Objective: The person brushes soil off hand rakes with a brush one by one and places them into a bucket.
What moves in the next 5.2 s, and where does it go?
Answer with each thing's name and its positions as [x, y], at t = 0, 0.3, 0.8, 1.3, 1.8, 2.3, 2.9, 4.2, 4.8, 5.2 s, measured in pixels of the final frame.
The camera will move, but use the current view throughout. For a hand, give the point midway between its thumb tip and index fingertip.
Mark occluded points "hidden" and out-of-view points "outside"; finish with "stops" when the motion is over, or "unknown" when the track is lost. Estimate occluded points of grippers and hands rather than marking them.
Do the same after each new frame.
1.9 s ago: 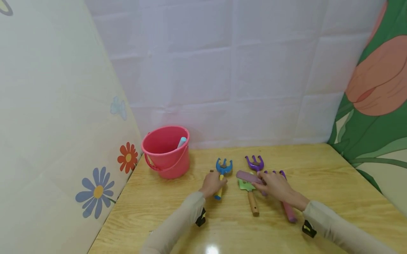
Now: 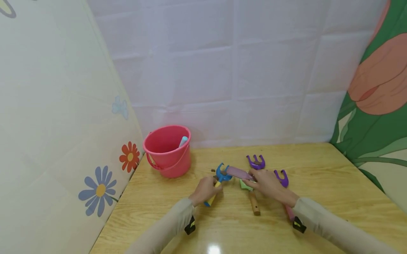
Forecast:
blue hand rake with yellow handle: [218, 184] [218, 185] [218, 185] [218, 185] [218, 185] [217, 185] [217, 181] [209, 179] [207, 173] [205, 169]
mauve cleaning brush: [242, 174] [239, 175] [239, 175] [239, 174] [239, 174] [240, 174] [241, 167] [247, 168] [247, 170] [246, 171]
left hand: [220, 191] [221, 192] [222, 193] [222, 193] [222, 193] [221, 192] [221, 188] [210, 184] [209, 177] [208, 173]
right hand: [249, 183] [246, 183] [246, 183] [246, 182] [247, 183] [248, 182] [249, 175] [255, 175] stops

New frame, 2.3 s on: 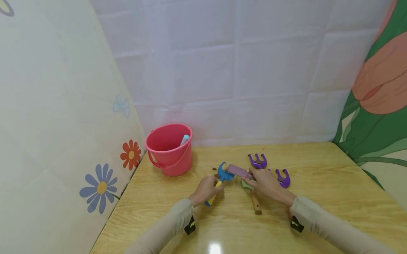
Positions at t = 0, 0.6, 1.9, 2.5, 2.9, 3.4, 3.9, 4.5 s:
blue hand rake with yellow handle: [219, 183] [218, 179] [210, 178] [208, 171] [207, 168] [204, 163] [198, 152] [184, 142]
mauve cleaning brush: [242, 173] [243, 166] [249, 167] [248, 169] stops
left hand: [223, 191] [222, 187] [212, 183] [210, 176] [209, 172] [206, 167] [200, 156] [183, 145]
right hand: [250, 181] [250, 174] [257, 175] stops

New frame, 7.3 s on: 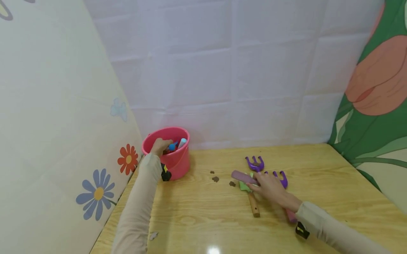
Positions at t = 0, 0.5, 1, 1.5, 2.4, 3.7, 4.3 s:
mauve cleaning brush: [247, 179] [247, 179] [247, 179] [248, 180] [254, 179] [263, 179] [265, 179]
left hand: [171, 145] [172, 147] [171, 148] [172, 148] [169, 143] [173, 140] [178, 139]
right hand: [254, 187] [254, 186] [255, 186] [255, 187] [262, 186] [271, 187] [274, 187]

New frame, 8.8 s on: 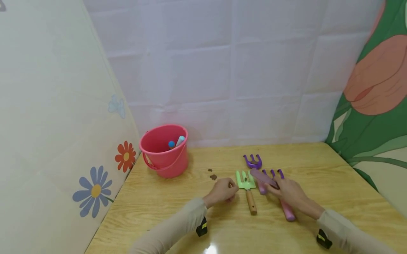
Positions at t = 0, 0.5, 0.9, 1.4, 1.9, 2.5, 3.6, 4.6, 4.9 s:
light green hand rake with wooden handle: [248, 191] [248, 191] [248, 191] [249, 191] [249, 191] [248, 191] [245, 191] [239, 187] [236, 187]
left hand: [240, 192] [249, 199] [252, 203] [254, 203] [255, 204] [254, 204] [250, 200] [245, 196] [241, 196]
right hand: [274, 189] [274, 189] [275, 188] [275, 187] [274, 187] [275, 188] [273, 188] [268, 186] [266, 184]

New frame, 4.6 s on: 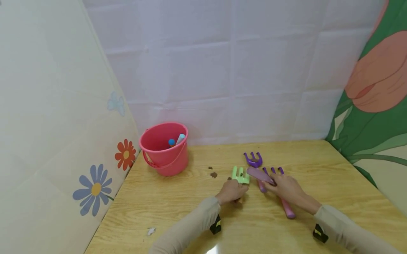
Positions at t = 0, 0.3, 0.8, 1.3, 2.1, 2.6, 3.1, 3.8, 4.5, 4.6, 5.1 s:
light green hand rake with wooden handle: [239, 186] [236, 185] [235, 185] [232, 185] [231, 185] [231, 185] [231, 185] [227, 183] [223, 182] stops
mauve cleaning brush: [261, 176] [260, 176] [255, 176] [249, 175] [247, 174] [248, 175] [251, 172] [253, 173] [254, 173] [254, 176] [256, 179]
left hand: [245, 194] [242, 195] [240, 195] [235, 193] [235, 192] [234, 192] [235, 193] [232, 192] [227, 190] [227, 189] [224, 187]
right hand: [269, 184] [267, 183] [261, 181] [257, 182] [257, 182] [257, 182] [259, 181] [262, 181] [263, 183] [263, 183] [265, 187]

